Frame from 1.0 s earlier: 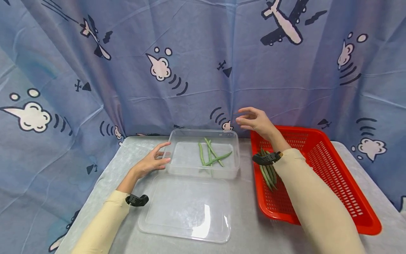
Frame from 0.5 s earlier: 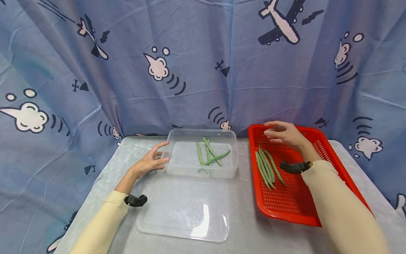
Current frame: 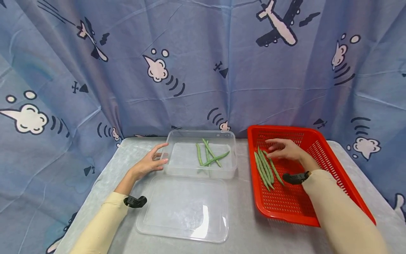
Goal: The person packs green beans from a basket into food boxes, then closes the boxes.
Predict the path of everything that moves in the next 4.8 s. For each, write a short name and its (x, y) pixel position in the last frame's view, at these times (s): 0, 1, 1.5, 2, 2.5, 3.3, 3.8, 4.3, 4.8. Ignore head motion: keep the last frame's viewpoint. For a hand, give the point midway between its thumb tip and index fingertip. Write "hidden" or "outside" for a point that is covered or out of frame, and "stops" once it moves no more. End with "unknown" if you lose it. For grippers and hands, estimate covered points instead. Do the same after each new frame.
green bean: (275, 169) (275, 168) (275, 166) (275, 161) (276, 149) (264, 128) (243, 127) (218, 132) (202, 144)
right hand: (274, 149) (273, 156) (275, 153) (278, 146) (282, 132) (273, 111) (251, 109) (225, 116) (207, 128)

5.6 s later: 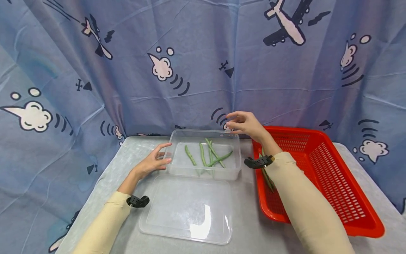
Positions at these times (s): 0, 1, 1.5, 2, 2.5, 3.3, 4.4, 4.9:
right hand: (234, 122) (273, 139) (274, 153) (273, 157) (274, 157) (278, 158) (277, 156) (275, 159)

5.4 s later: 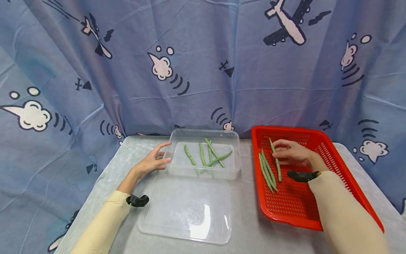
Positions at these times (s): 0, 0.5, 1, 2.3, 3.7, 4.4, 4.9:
green bean: (277, 159) (281, 145) (269, 133) (208, 148) (209, 155) stops
right hand: (279, 152) (284, 135) (273, 124) (218, 134) (273, 131) (273, 152) (270, 155)

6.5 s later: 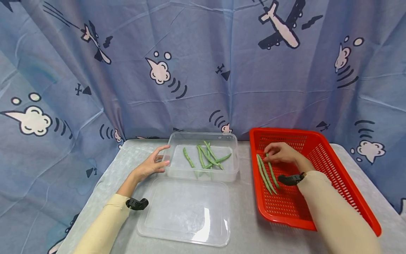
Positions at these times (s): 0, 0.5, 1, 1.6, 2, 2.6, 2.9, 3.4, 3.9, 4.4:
green bean: (272, 171) (273, 168) (277, 166) (275, 154) (272, 148) (264, 137) (254, 133) (233, 132) (217, 137) (204, 147)
right hand: (272, 157) (276, 152) (281, 149) (282, 138) (280, 131) (270, 119) (260, 116) (238, 116) (222, 120) (210, 129)

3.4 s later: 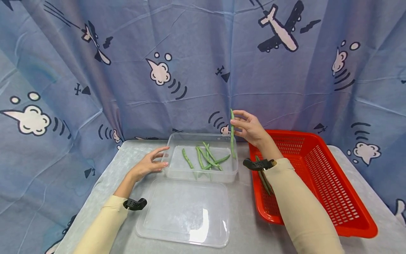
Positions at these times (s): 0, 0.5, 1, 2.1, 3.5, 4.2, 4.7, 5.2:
green bean: (232, 133) (216, 137) (204, 147) (197, 154) stops
right hand: (238, 118) (222, 121) (210, 130) (222, 126) (268, 152) (265, 161) (270, 160) (272, 155)

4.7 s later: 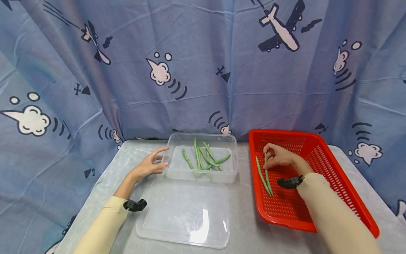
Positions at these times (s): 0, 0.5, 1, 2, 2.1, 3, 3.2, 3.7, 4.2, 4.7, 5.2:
green bean: (267, 175) (270, 171) (272, 162) (267, 149) (265, 147) (224, 145) (216, 147) (203, 148) (195, 150) stops
right hand: (271, 161) (273, 155) (276, 145) (272, 130) (271, 127) (229, 125) (221, 127) (207, 131) (200, 135) (213, 130) (240, 126)

